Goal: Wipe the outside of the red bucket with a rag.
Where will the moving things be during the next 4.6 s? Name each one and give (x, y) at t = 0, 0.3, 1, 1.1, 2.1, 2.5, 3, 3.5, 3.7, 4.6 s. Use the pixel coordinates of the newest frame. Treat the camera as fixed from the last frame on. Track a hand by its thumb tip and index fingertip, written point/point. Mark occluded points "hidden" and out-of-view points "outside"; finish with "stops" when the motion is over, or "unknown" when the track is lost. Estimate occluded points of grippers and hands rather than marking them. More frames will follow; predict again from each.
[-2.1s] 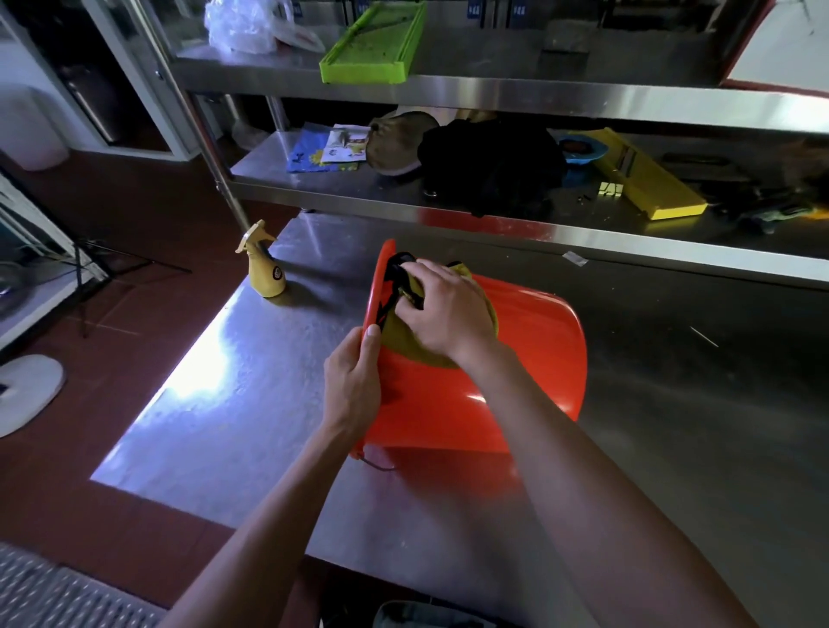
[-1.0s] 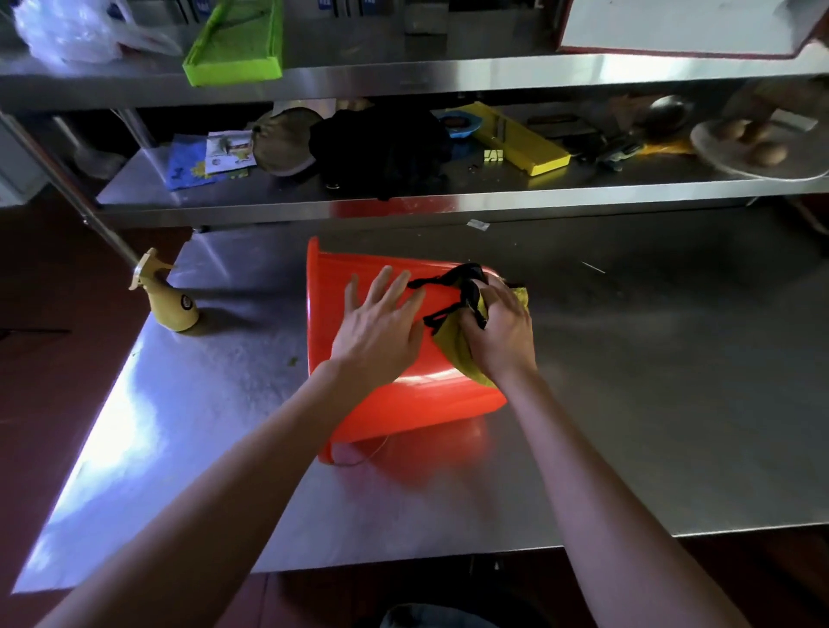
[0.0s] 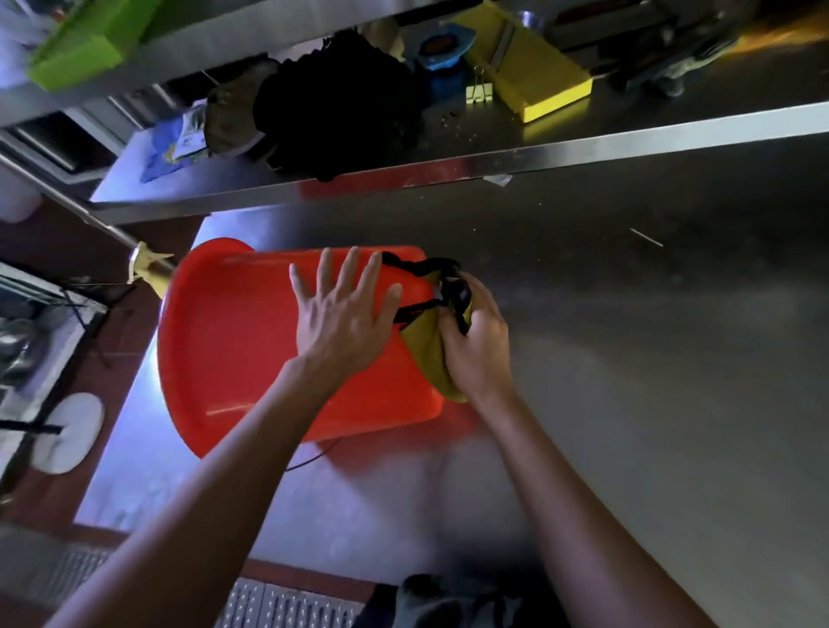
red plastic bucket: (304, 344) (310, 331) (330, 310) (334, 308) (333, 313) (324, 321) (312, 331) (314, 330) (316, 328) (325, 317)
yellow rag with black trim: (435, 331) (419, 327) (424, 291) (421, 287) (441, 332) (434, 352) (423, 348) (434, 395) (434, 398) (437, 334)
left hand: (396, 285)/(376, 251) (393, 283)/(375, 253) (396, 277)/(373, 250) (399, 279)/(374, 250) (401, 282)/(374, 250) (401, 286)/(376, 251) (400, 292)/(375, 254) (401, 290)/(378, 253) (398, 292)/(377, 255) (394, 308)/(369, 269)
right hand: (447, 301)/(449, 275) (415, 307)/(432, 263) (422, 262)/(431, 227) (422, 257)/(424, 233) (439, 306)/(436, 295) (424, 341)/(423, 328) (426, 324)/(435, 293) (440, 384)/(425, 381) (436, 390)/(434, 380) (438, 312)/(430, 304)

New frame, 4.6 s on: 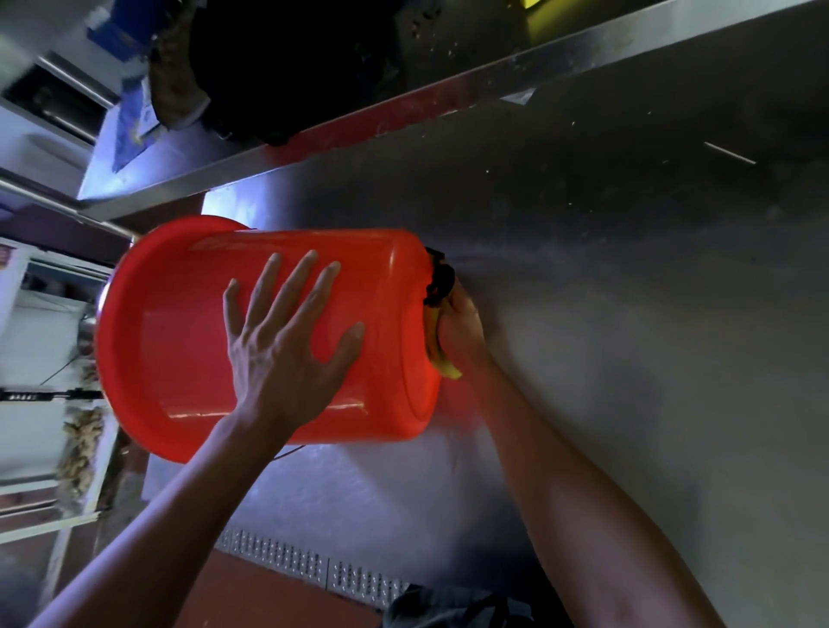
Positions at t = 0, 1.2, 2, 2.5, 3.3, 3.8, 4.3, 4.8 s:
yellow rag with black trim: (439, 315) (396, 283) (439, 303) (442, 335) (410, 400) (386, 365) (404, 286) (430, 309)
left hand: (354, 314)/(326, 262) (354, 301)/(328, 252) (357, 299)/(329, 250) (357, 291)/(331, 243) (356, 293)/(330, 242) (332, 290)/(328, 250) stops
right hand: (437, 290)/(430, 279) (399, 267)/(387, 236) (430, 260)/(423, 259) (421, 325)/(437, 298) (424, 382)/(423, 348) (395, 335)/(409, 286) (402, 254)/(402, 222) (430, 266)/(428, 251)

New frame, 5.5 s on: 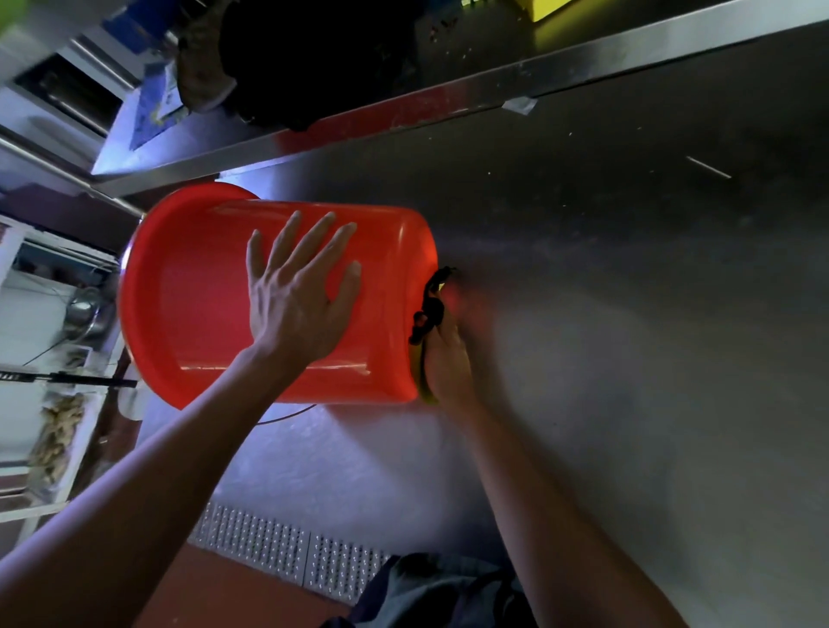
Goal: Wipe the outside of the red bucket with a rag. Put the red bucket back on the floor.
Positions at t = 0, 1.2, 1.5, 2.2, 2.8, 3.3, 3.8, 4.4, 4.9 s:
red plastic bucket: (278, 300) (277, 303) (277, 301) (271, 304) (252, 326) (254, 342) stops
yellow rag with black trim: (425, 337) (433, 316) (428, 282) (396, 321) (463, 382) (625, 411) (626, 412) (538, 446) (538, 446)
left hand: (351, 257)/(345, 221) (347, 266)/(341, 229) (349, 265)/(344, 229) (350, 263)/(345, 222) (376, 283)/(384, 253) (512, 349)/(528, 322) (538, 367)/(542, 348) (301, 327)/(317, 293) (102, 378)/(106, 352)
right hand: (425, 314)/(422, 298) (441, 288)/(442, 269) (433, 261)/(433, 227) (415, 280)/(415, 236) (482, 332)/(470, 299) (618, 372)/(608, 342) (622, 361)/(625, 331) (397, 289)/(400, 249) (135, 341)/(132, 301)

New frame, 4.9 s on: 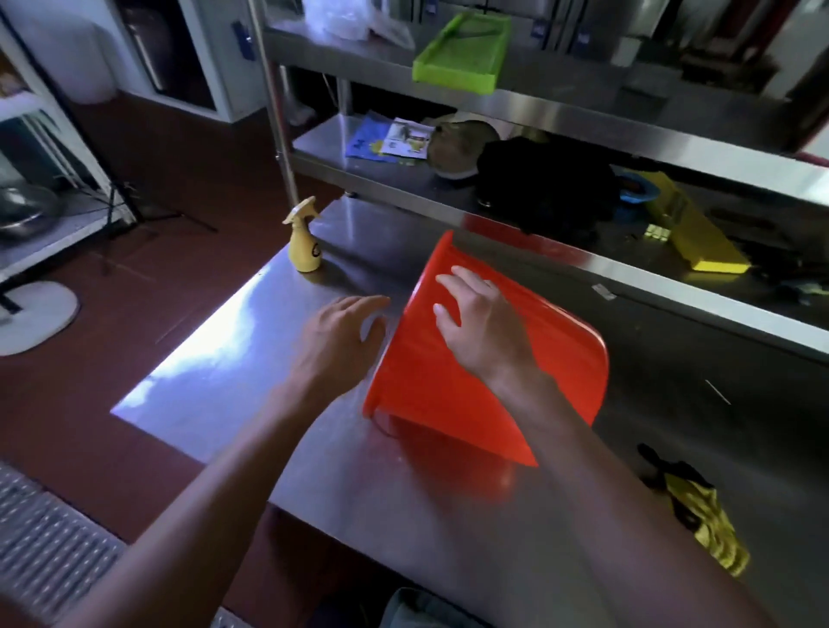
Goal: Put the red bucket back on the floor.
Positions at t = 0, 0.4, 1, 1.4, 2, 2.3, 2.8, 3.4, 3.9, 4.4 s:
red plastic bucket: (486, 360) (482, 351) (483, 373) (439, 376) (389, 385) (296, 398) outside outside (13, 307) (42, 283)
left hand: (379, 319)/(386, 301) (372, 346)/(386, 341) (377, 368)/(388, 351) (352, 396)/(330, 357) (271, 404)/(236, 365) (149, 429)/(91, 388) outside outside outside outside
right hand: (439, 309)/(444, 280) (396, 303)/(423, 266) (472, 314)/(460, 282) (511, 297)/(504, 260) (495, 333)/(498, 269) (403, 349)/(396, 292) (141, 351)/(97, 291) (47, 303)/(14, 259) (114, 280)/(100, 247) (103, 263)/(105, 238)

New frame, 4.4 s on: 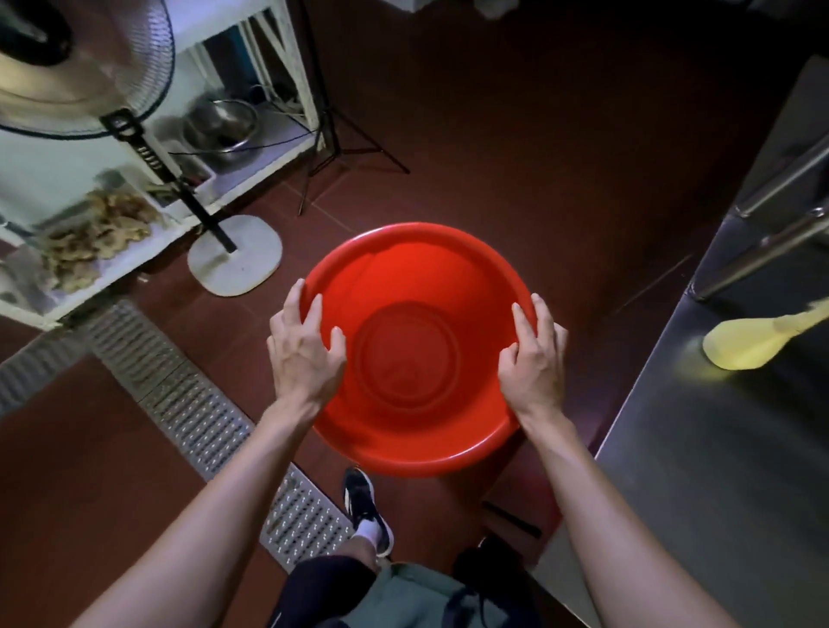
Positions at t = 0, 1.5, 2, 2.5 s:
red plastic bucket: (416, 348) (554, 248) (540, 290) (538, 307)
left hand: (336, 332)/(316, 301) (524, 221)/(530, 200) (520, 265)/(527, 250) (522, 282)/(529, 270)
right hand: (518, 353)/(517, 310) (594, 291)/(615, 277) (573, 328)/(588, 318) (568, 337)/(582, 333)

